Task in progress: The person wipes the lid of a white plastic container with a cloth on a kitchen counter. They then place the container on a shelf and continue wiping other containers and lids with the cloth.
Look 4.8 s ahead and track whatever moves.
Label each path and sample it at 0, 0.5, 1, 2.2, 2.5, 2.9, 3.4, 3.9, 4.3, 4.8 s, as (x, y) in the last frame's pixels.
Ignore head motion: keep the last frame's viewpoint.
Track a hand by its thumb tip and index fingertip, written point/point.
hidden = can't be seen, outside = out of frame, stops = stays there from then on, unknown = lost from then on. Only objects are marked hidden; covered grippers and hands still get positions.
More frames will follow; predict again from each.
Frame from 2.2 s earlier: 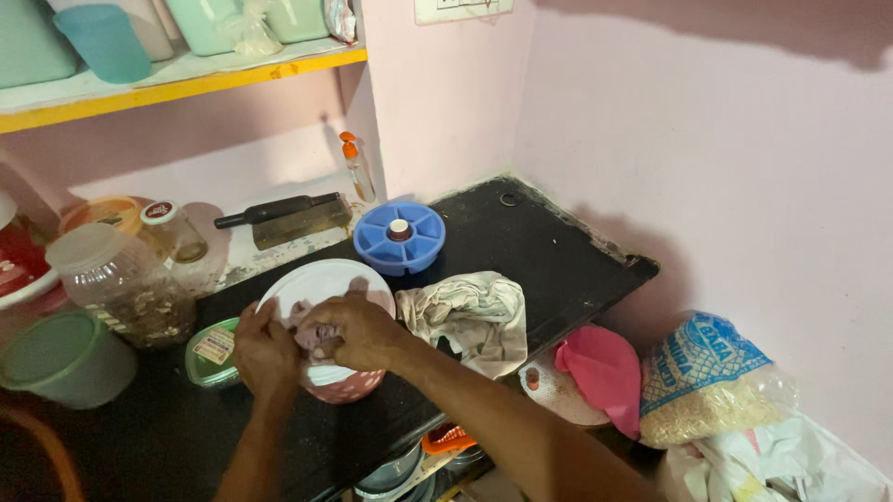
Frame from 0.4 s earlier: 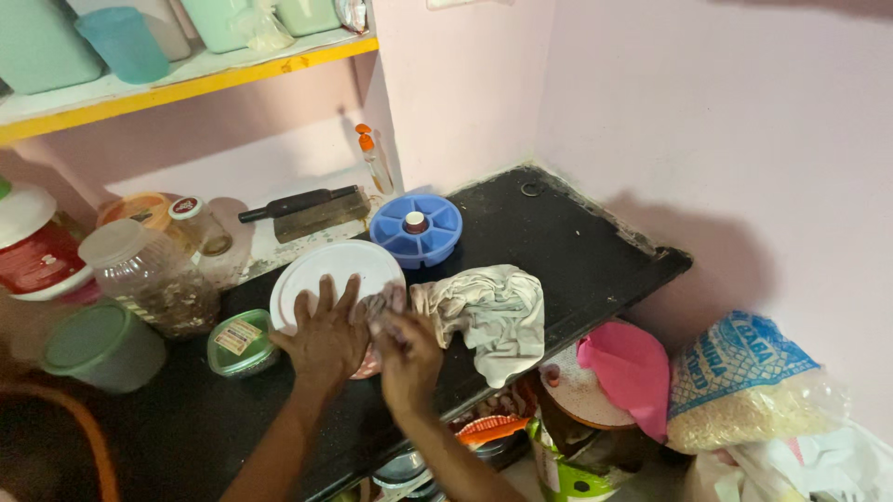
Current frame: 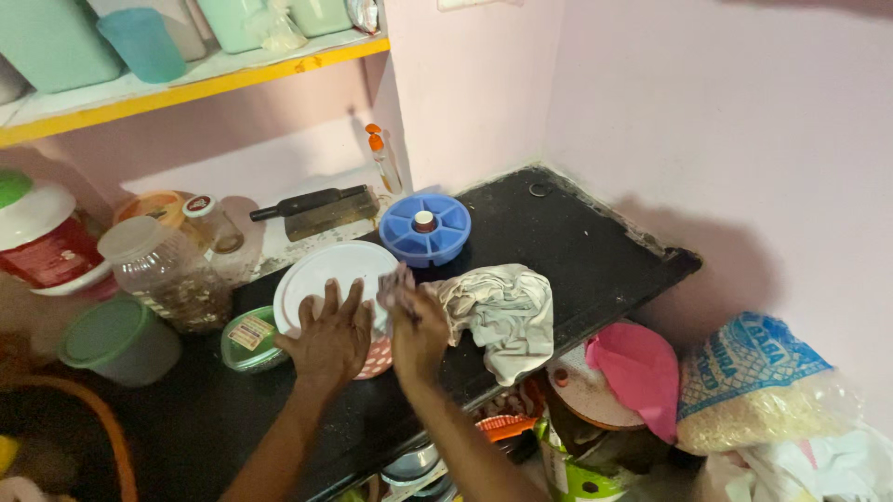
red polka-dot container with white lid: (340, 304) (337, 314) (333, 305) (329, 300) (337, 311) (337, 314) (348, 318) (350, 305) (340, 311) (329, 323)
small mauve rag: (395, 290) (402, 291) (400, 302) (435, 273) (371, 257) (333, 300) (412, 254) (428, 295) (408, 339) (397, 356)
left hand: (366, 316)/(355, 287) (384, 330)/(358, 295) (374, 335)/(356, 277) (379, 359)/(363, 288) (343, 309)/(297, 286) (307, 304)/(303, 281) (324, 309)/(280, 272) (405, 321)/(382, 259) (399, 313)/(371, 267) (405, 328)/(369, 271)
right hand: (389, 303)/(394, 288) (403, 291)/(406, 285) (408, 305)/(401, 297) (455, 250)/(438, 250) (377, 233)/(369, 232) (349, 306)/(336, 306) (420, 249)/(412, 241) (424, 300)/(419, 288) (406, 339)/(407, 317) (393, 362)/(396, 345)

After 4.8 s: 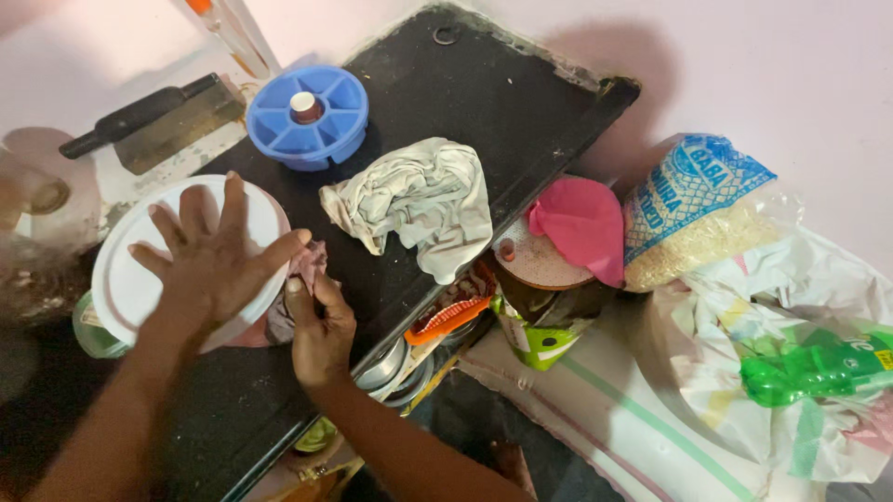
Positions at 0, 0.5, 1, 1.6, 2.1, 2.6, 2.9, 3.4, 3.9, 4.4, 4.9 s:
red polka-dot container with white lid: (194, 261) (195, 249) (199, 245) (199, 249) (197, 248) (212, 274) (184, 239) (201, 238) (199, 250) (200, 245) (204, 238)
small mauve rag: (300, 279) (301, 270) (304, 261) (301, 199) (297, 201) (318, 239) (303, 244) (306, 214) (305, 204) (280, 178) (307, 203)
left hand: (299, 244)/(229, 179) (298, 251)/(249, 171) (289, 273)/(255, 179) (281, 284)/(261, 187) (274, 285)/(262, 190) (300, 257)/(257, 208) (287, 240)/(226, 169) (291, 268)/(256, 173) (298, 285)/(254, 186) (282, 298)/(266, 193) (271, 303)/(272, 198)
right hand: (296, 287)/(294, 266) (294, 277)/(291, 259) (305, 264)/(297, 257) (310, 200)/(300, 200) (306, 204)/(295, 206) (320, 245)/(312, 235) (309, 231)/(309, 230) (306, 230)/(300, 231) (316, 215)/(307, 214) (300, 197)/(292, 194) (314, 207)/(306, 199)

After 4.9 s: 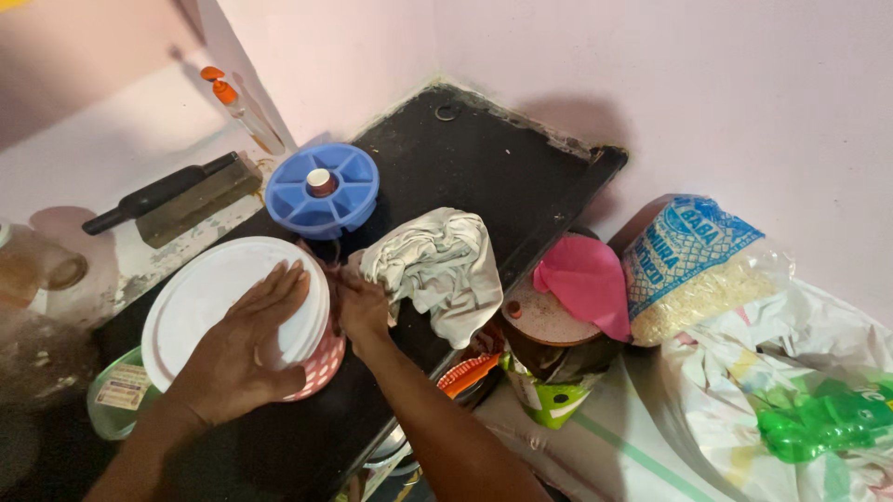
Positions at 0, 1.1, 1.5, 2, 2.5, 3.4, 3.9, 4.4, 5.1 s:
red polka-dot container with white lid: (240, 318) (231, 325) (232, 323) (229, 316) (225, 323) (214, 343) (227, 345) (218, 341) (255, 350)
small mauve rag: (329, 276) (341, 327) (322, 263) (305, 247) (353, 267) (337, 234) (387, 166) (391, 197) (391, 197)
large off-white cloth: (438, 268) (438, 268) (438, 268) (438, 268) (438, 268) (438, 268) (438, 268) (419, 283) (19, 308)
left hand: (300, 379)/(304, 278) (320, 332)/(319, 292) (328, 338)/(281, 262) (294, 386)/(304, 281) (303, 361)/(299, 291) (306, 340)/(291, 295) (309, 322)/(296, 291) (257, 300)/(246, 275) outside
right hand: (336, 280)/(328, 273) (340, 300)/(336, 294) (331, 266)/(320, 263) (330, 257)/(318, 255) (375, 257)/(358, 251) (357, 217)/(362, 216) (392, 157)/(392, 141) (389, 239)/(386, 213) (107, 34)/(160, 71)

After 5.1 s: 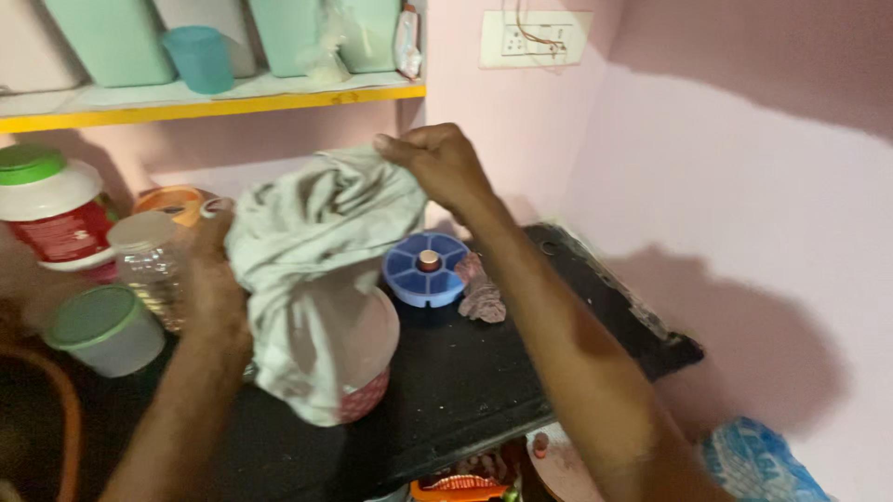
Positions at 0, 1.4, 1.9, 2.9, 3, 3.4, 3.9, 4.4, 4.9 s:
red polka-dot container with white lid: (356, 349) (324, 344) (331, 336) (346, 335) (350, 331) (356, 335) (356, 333) (348, 334) (345, 332)
large off-white cloth: (318, 265) (310, 302) (336, 323) (385, 317) (373, 300) (386, 309) (386, 301) (398, 324) (402, 322)
left hand: (229, 210)/(261, 203) (320, 364)/(265, 320) (324, 358)/(286, 319) (320, 346)/(311, 320) (322, 345)/(315, 322) (325, 341)/(312, 315) (326, 337)/(308, 310) (332, 334)/(286, 302) (373, 371)/(297, 294)
right hand: (380, 145)/(389, 165) (334, 329)/(331, 293) (377, 323)/(377, 295) (374, 317)/(375, 286) (373, 306)/(373, 277) (370, 317)/(370, 288) (447, 294)/(459, 246) (431, 258)/(432, 246) (355, 308)/(352, 291)

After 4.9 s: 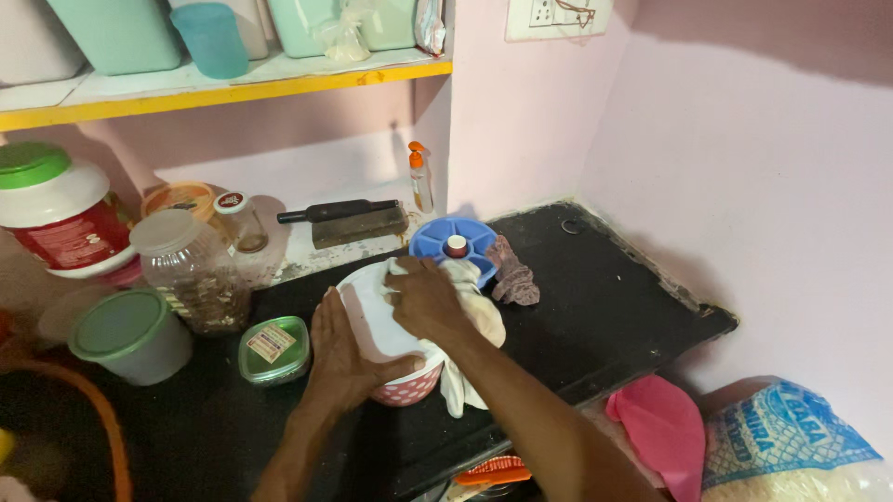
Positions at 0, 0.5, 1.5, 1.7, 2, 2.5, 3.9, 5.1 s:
large off-white cloth: (465, 318) (447, 327) (470, 329) (469, 316) (447, 302) (450, 309) (459, 357) (453, 342)
left hand: (419, 367)/(331, 292) (414, 367)/(320, 295) (418, 367)/(326, 297) (419, 373)/(335, 290) (410, 374)/(324, 291) (397, 366)/(328, 284) (407, 372)/(324, 296) (415, 372)/(359, 299)
right hand: (392, 303)/(386, 285) (424, 299)/(408, 295) (422, 285)/(408, 279) (403, 291)/(394, 283) (377, 314)/(354, 314) (404, 344)/(379, 351) (430, 320)/(415, 312) (384, 314)/(369, 314)

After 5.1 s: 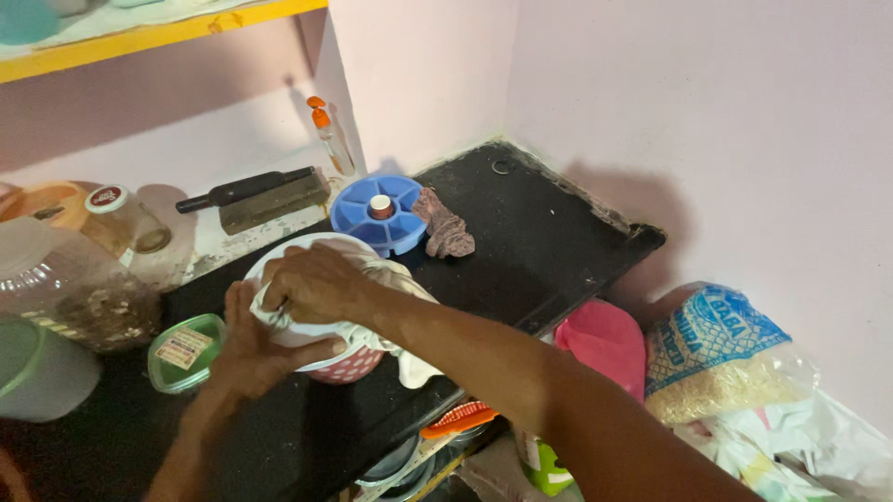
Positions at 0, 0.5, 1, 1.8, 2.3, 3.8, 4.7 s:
red polka-dot container with white lid: (318, 304) (305, 305) (316, 304) (311, 295) (306, 295) (313, 294) (290, 294)
large off-white cloth: (377, 314) (396, 352) (364, 342) (356, 363) (370, 366) (389, 322) (364, 346)
left hand: (334, 355)/(264, 286) (338, 348)/(234, 286) (329, 353)/(221, 274) (333, 347)/(235, 284) (333, 337)/(225, 286) (376, 281)/(377, 242) (354, 280)/(349, 242)
right hand: (292, 298)/(274, 301) (364, 293)/(361, 289) (292, 307)/(267, 316) (300, 317)/(276, 324) (340, 309)/(327, 302) (382, 289)/(389, 273) (364, 311)/(368, 293)

